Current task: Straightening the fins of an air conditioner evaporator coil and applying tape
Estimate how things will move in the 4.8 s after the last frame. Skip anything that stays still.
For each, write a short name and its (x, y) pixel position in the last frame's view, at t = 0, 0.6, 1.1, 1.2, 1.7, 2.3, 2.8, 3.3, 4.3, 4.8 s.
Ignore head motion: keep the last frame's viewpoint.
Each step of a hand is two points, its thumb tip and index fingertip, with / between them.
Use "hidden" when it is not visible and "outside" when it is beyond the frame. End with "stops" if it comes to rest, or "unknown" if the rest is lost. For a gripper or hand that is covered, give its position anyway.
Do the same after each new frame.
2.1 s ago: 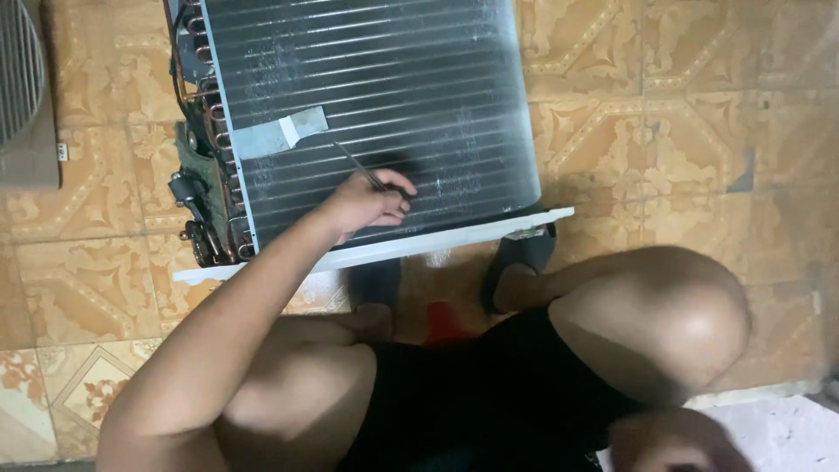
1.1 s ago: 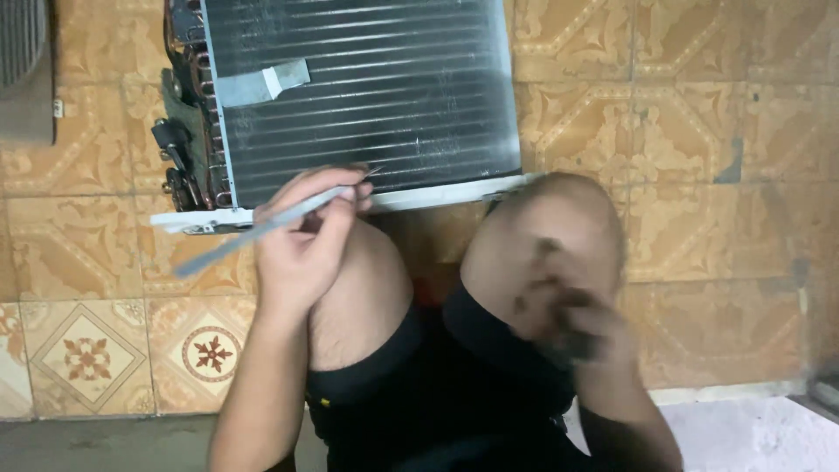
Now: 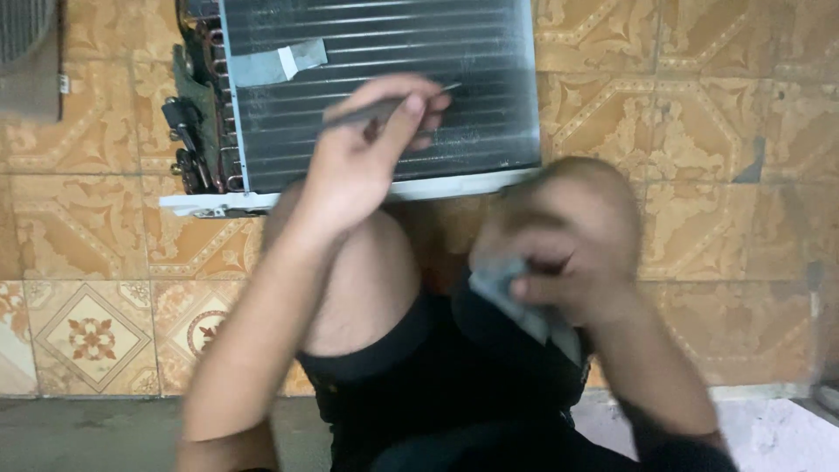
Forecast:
slim metal tweezers: (387, 106) (403, 46) (412, 39) (409, 41) (402, 49) (420, 51) (405, 34) (411, 47) (413, 55) (411, 55)
flat gray metal strip: (527, 304) (538, 102) (505, 99) (505, 98) (508, 102) (504, 89) (507, 87) (506, 94) (505, 96) (507, 101)
left hand: (418, 108)/(434, 91) (433, 70)/(447, 73) (443, 47)/(451, 47) (441, 48)/(451, 57) (433, 62)/(441, 64) (445, 74)/(453, 63) (420, 27)/(438, 27) (434, 41)/(441, 56) (431, 51)/(432, 63) (427, 51)/(430, 64)
right hand: (514, 288)/(493, 259) (509, 97)/(506, 85) (472, 86)/(489, 95) (471, 86)/(490, 103) (474, 85)/(495, 101) (472, 82)/(490, 90) (476, 77)/(476, 87) (475, 86)/(486, 98) (475, 87)/(484, 98) (476, 93)/(482, 99)

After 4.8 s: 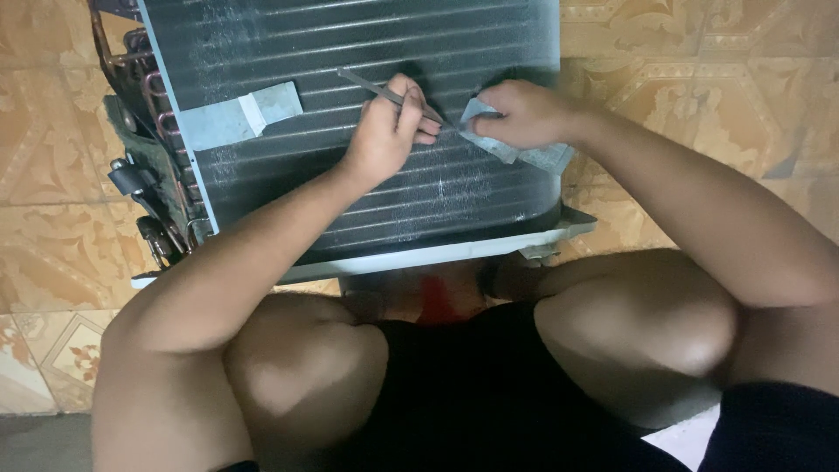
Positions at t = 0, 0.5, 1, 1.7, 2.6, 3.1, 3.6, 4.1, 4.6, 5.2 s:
slim metal tweezers: (399, 100) (395, 101) (399, 102) (382, 96) (414, 126) (416, 129) (418, 128) (418, 129) (424, 132) (435, 130)
flat gray metal strip: (515, 138) (512, 138) (513, 137) (537, 125) (515, 180) (519, 185) (517, 185) (516, 187) (513, 182) (514, 176)
left hand: (418, 96)/(423, 108) (415, 95)/(422, 109) (420, 97)/(426, 106) (411, 95)/(418, 103) (430, 136)/(446, 143) (434, 135)/(451, 135) (433, 134)/(452, 132) (435, 137)/(453, 134) (447, 141)/(456, 138) (459, 142)/(463, 139)
right hand: (479, 128)/(485, 130) (476, 127)/(492, 131) (474, 126)/(494, 128) (498, 109)/(515, 108) (484, 173)/(508, 172) (483, 176)/(493, 178) (480, 177)/(498, 176) (480, 175)/(496, 175) (477, 173)/(490, 170) (477, 170)/(491, 165)

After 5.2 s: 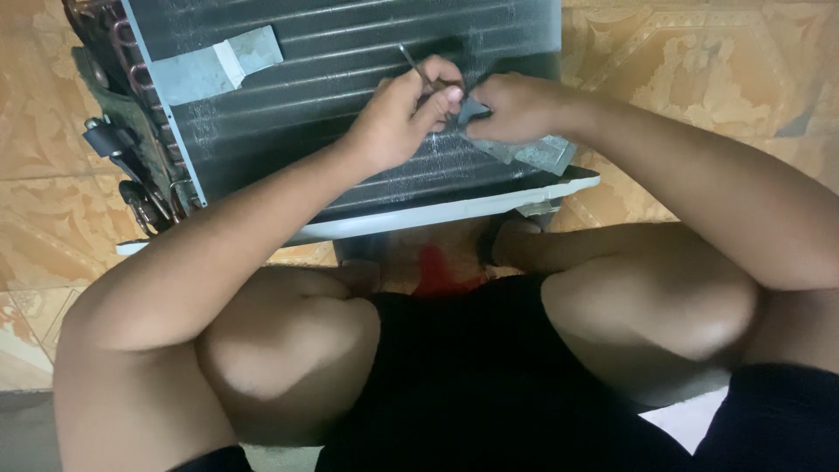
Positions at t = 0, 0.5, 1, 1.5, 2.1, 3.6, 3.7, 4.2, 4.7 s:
slim metal tweezers: (429, 84) (436, 88) (452, 96) (456, 96) (466, 106) (449, 95) (446, 93) (439, 84) (435, 80)
left hand: (455, 97)/(459, 94) (461, 98)/(462, 95) (472, 107)/(472, 104) (469, 113)/(463, 124) (450, 127)/(454, 137) (454, 136)/(454, 136) (450, 134)/(453, 134) (447, 130)/(457, 125) (449, 127)/(454, 124)

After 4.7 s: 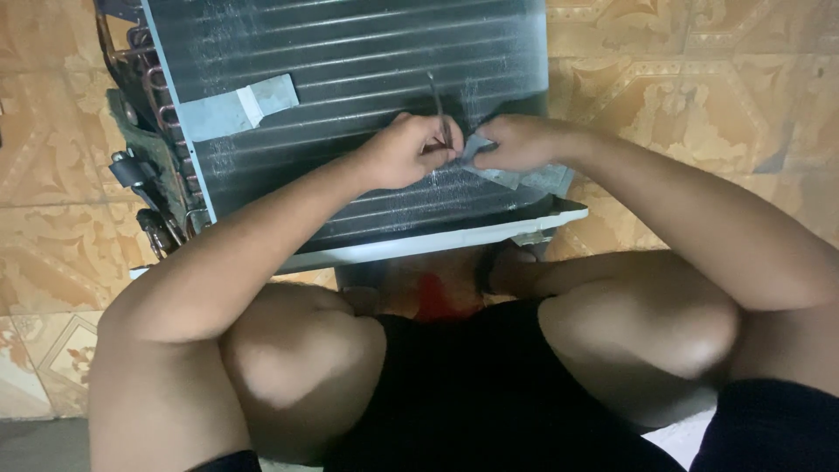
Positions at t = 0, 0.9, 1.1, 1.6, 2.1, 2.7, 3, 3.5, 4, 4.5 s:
slim metal tweezers: (440, 113) (440, 120) (447, 130) (461, 151) (467, 149) (462, 142) (460, 139) (458, 139) (456, 142) (406, 115)
flat gray metal strip: (516, 168) (515, 166) (515, 164) (519, 164) (518, 169) (510, 178) (508, 181) (506, 191) (509, 193) (503, 171)
left hand: (453, 154)/(457, 152) (450, 159)/(457, 154) (450, 161)/(456, 159) (458, 162)/(458, 167) (465, 161)/(459, 171) (461, 162)/(453, 167) (460, 159)/(454, 166) (461, 158)/(458, 165) (463, 161)/(453, 166) (421, 144)/(435, 142)
right hand: (479, 161)/(488, 165) (477, 159)/(489, 164) (478, 160)/(488, 164) (478, 153)/(493, 164) (474, 171)/(505, 175) (474, 175)/(511, 170) (472, 174)/(502, 174) (465, 174)/(498, 180) (470, 168)/(493, 182) (481, 164)/(484, 168)

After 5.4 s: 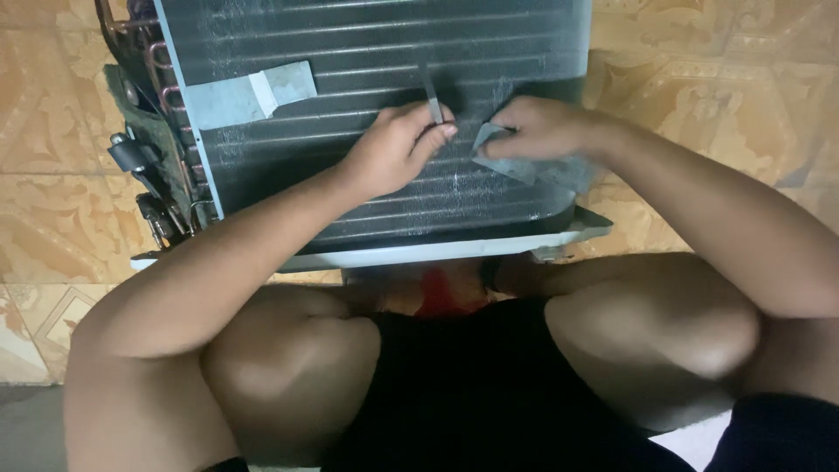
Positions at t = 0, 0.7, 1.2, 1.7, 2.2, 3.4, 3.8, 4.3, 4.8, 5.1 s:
slim metal tweezers: (433, 100) (458, 102) (456, 105) (453, 100) (452, 90) (443, 85) (456, 98) (468, 104) (459, 106) (451, 104)
flat gray metal strip: (528, 160) (542, 136) (565, 111) (547, 130) (544, 125) (544, 134) (554, 140) (553, 147) (547, 153) (540, 154)
left hand: (451, 128)/(451, 129) (446, 141)/(434, 149) (475, 133)/(469, 137) (476, 121)/(476, 118) (472, 108)/(475, 103) (466, 131)/(471, 122) (475, 137)/(483, 126) (480, 145)/(487, 135) (474, 139)/(483, 127) (474, 138)/(481, 129)
right hand: (486, 161)/(522, 162) (511, 115)/(507, 118) (535, 90)/(559, 106) (512, 119)/(530, 124) (511, 111)/(530, 121) (507, 133)/(527, 138) (515, 140)/(538, 143) (514, 147)/(542, 150) (512, 150)/(533, 154) (499, 160)/(534, 157)

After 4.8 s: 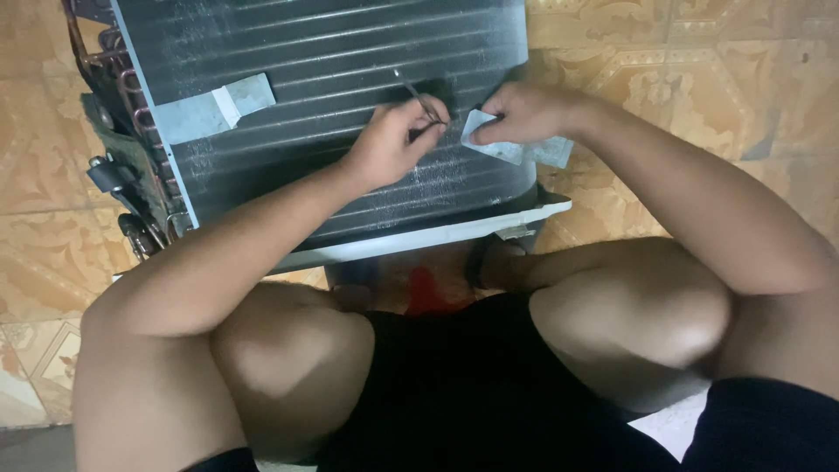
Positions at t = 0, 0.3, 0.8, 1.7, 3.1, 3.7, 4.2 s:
slim metal tweezers: (421, 101) (413, 100) (416, 96) (424, 102) (429, 107) (446, 108) (467, 120)
right hand: (481, 142)/(502, 144) (468, 152)/(503, 147) (467, 136)/(495, 136) (471, 137)/(483, 141) (475, 137)/(491, 138) (473, 133)/(481, 133) (467, 136)/(485, 137)

